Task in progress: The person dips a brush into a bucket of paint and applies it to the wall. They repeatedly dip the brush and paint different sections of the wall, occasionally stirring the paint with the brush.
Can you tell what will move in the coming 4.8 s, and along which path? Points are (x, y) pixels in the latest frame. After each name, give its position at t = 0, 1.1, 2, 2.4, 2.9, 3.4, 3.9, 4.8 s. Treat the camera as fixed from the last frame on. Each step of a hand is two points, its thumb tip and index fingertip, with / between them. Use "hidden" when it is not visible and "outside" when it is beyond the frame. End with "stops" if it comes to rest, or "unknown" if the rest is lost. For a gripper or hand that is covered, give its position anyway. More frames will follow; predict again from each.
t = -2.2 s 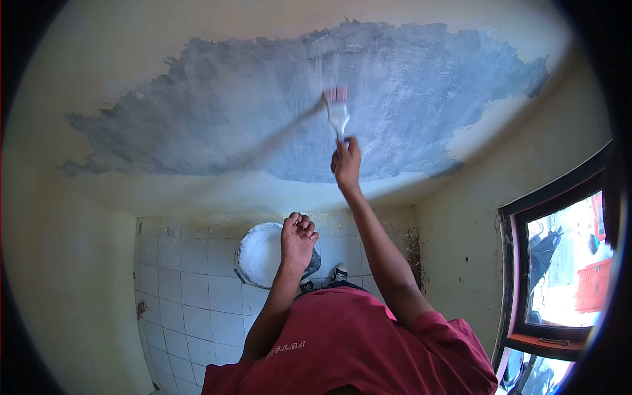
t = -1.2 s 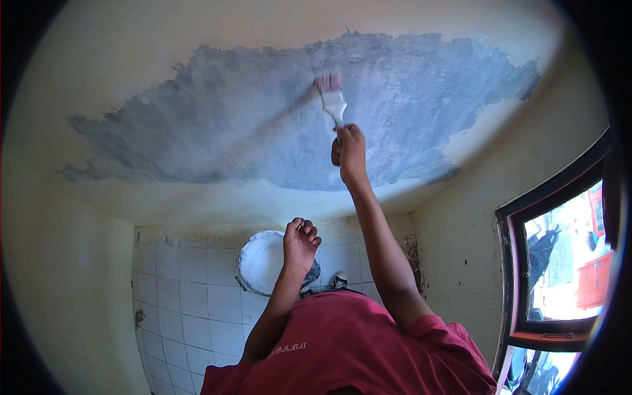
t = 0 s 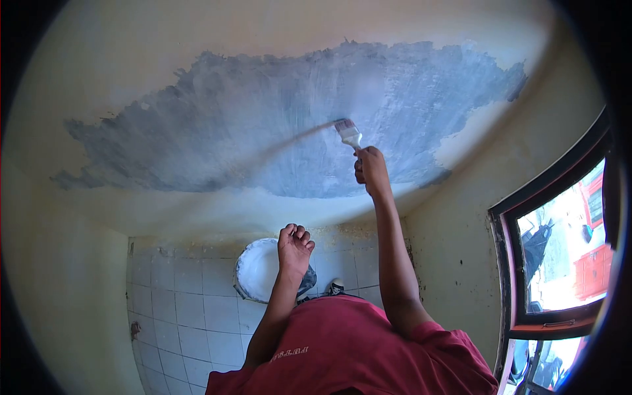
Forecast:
white-handled paintbrush: (351, 136) (330, 81) (335, 40) (335, 122) (346, 74) (355, 119) (351, 153) (442, 140)
left hand: (293, 225)/(294, 231) (303, 225)/(304, 231) (289, 221)/(290, 228) (283, 227)/(285, 234) (288, 224)/(289, 231) (309, 231)/(310, 237) (307, 235)/(308, 240) (336, 219)/(335, 225)
right hand: (359, 146)/(357, 151) (341, 105)/(344, 109) (360, 70)/(353, 57) (354, 134)/(345, 125) (369, 105)/(359, 90) (379, 136)/(374, 129) (362, 170)/(360, 164) (456, 162)/(462, 156)

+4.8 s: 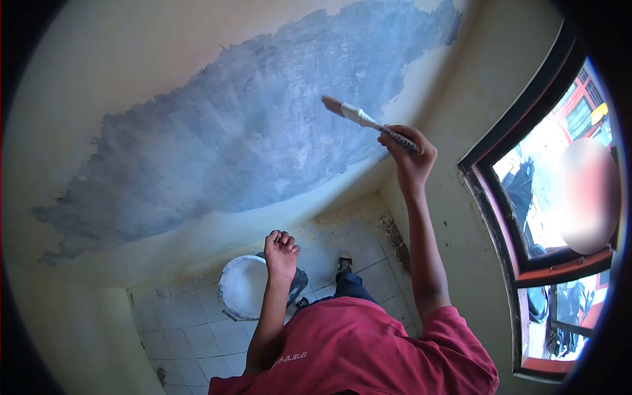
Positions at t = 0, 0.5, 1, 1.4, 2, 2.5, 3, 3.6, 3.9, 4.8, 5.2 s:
white-handled paintbrush: (358, 117) (370, 55) (367, 72) (365, 73) (372, 94) (377, 76) (363, 139) (340, 173) (293, 219) (277, 294) (285, 316)
left hand: (277, 232)/(278, 238) (308, 192)/(310, 197) unknown
right hand: (384, 136)/(390, 127) (385, 84)/(390, 82) (383, 95)/(377, 86) (382, 99)/(377, 91) (382, 111)/(380, 106) (388, 104)/(385, 97) (378, 160)/(374, 154) (359, 196)/(354, 189) (317, 241)/(310, 238) (300, 310)/(294, 307) (302, 326)/(297, 323)

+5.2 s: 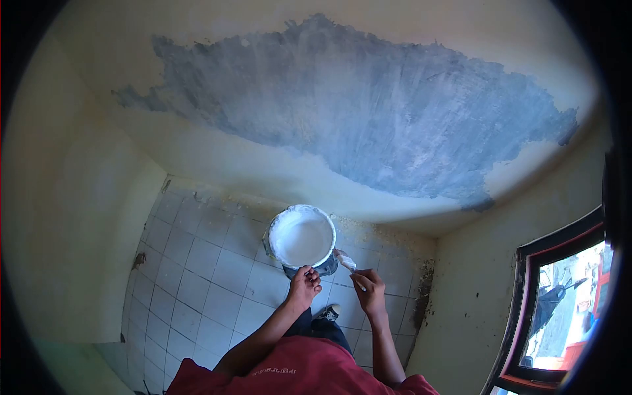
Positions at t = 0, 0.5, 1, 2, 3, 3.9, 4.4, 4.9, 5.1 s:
white-handled paintbrush: (348, 263) (298, 243) (279, 237) (275, 237) (262, 233) (179, 212) (177, 209) (188, 218) (188, 213)
white paint bucket: (301, 237) (301, 237) (301, 237) (292, 233) (227, 229) (154, 223) (156, 220) (157, 215) (158, 213)
left hand: (310, 267)/(310, 273) (257, 237)/(259, 242) (260, 241)/(263, 243) (265, 231)/(266, 234) (225, 211)/(219, 219) (154, 207)/(151, 213) (155, 206)/(151, 212) (156, 200)/(152, 205) (158, 197)/(153, 203)
right hand: (354, 281)/(354, 275) (305, 258)/(304, 253) (283, 249)/(284, 244) (281, 247)/(282, 242) (270, 239)/(272, 237) (184, 216)/(187, 215) (181, 212)/(184, 213) (191, 225)/(195, 224) (192, 219)/(196, 218)

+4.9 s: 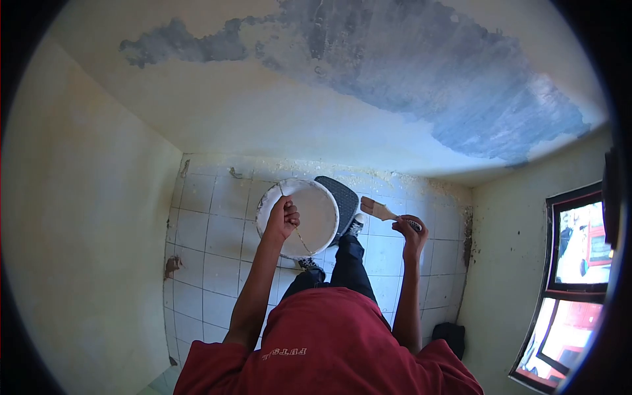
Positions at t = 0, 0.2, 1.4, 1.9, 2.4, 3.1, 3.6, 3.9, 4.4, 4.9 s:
white-handled paintbrush: (382, 212) (377, 205) (332, 134) (304, 156) (288, 185) (284, 191) (288, 187) (292, 187) (290, 191) (286, 197)
white paint bucket: (298, 217) (297, 214) (291, 160) (293, 178) stops
left hand: (290, 196)/(284, 206) (289, 191)/(284, 202) (288, 157)/(285, 165) (261, 182)/(257, 188) (263, 185)/(261, 187) (267, 191)/(263, 185) (268, 196)/(255, 172) (271, 201)/(256, 175) stops
right hand: (402, 220)/(401, 217) (398, 213)/(397, 210) (349, 133)/(348, 134) (316, 156)/(316, 155) (293, 187)/(293, 184) (287, 194)/(286, 190) (291, 192)/(296, 186) (295, 185)/(299, 188) (295, 188)/(298, 192) (295, 191)/(296, 193)

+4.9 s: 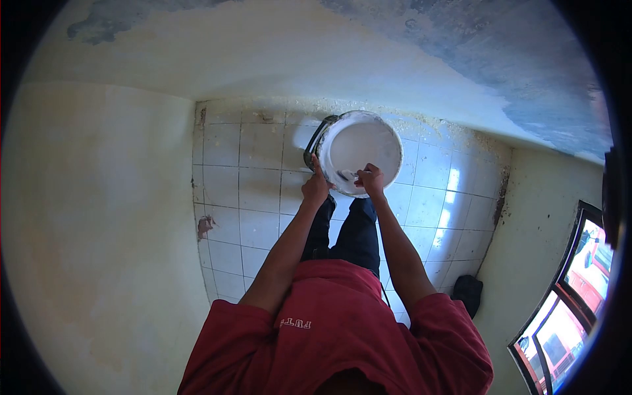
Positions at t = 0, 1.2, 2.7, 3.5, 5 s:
white-handled paintbrush: (351, 177) (346, 172) (353, 166) (373, 170) outside
left hand: (334, 185)/(311, 155) (333, 186)/(311, 155) (330, 182)/(309, 154) (323, 171)/(320, 168) (284, 56)/(292, 62)
right hand: (361, 170)/(363, 173) (352, 172)/(350, 167) (362, 164)/(365, 165) (392, 180)/(392, 177) (367, 11)/outside

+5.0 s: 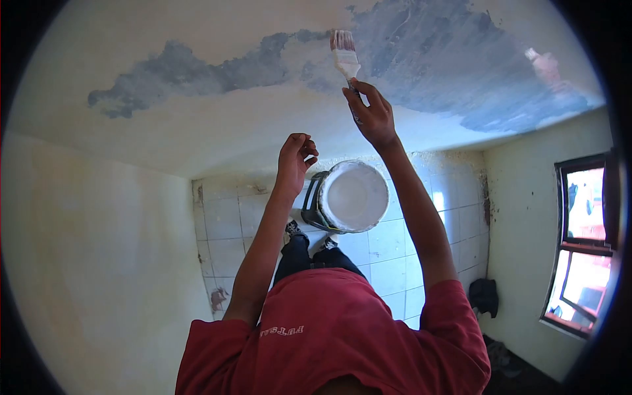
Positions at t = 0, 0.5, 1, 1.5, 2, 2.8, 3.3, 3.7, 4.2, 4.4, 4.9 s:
white-handled paintbrush: (348, 62) (340, 85) (335, 113) (342, 55) (321, 85) (319, 50) (305, 75) (296, 95) (295, 85) (292, 95) (337, 138)
left hand: (300, 136)/(305, 140) (301, 156)/(305, 159) (302, 163)/(306, 165) (304, 151)/(308, 154) (298, 152)/(302, 154) (303, 147)/(307, 149) (296, 143)/(301, 145) (289, 141)/(295, 142) (289, 142)/(294, 144) (286, 144)/(292, 146) (288, 154)/(293, 156)
right hand: (351, 99)/(348, 90) (347, 116)/(344, 109) (341, 135)/(338, 130) (354, 92)/(347, 81) (327, 117)/(323, 109) (331, 85)/(322, 73) (313, 111)/(307, 101) (304, 122)/(299, 114) (303, 116)/(297, 107) (299, 122)/(294, 114) (349, 144)/(350, 139)

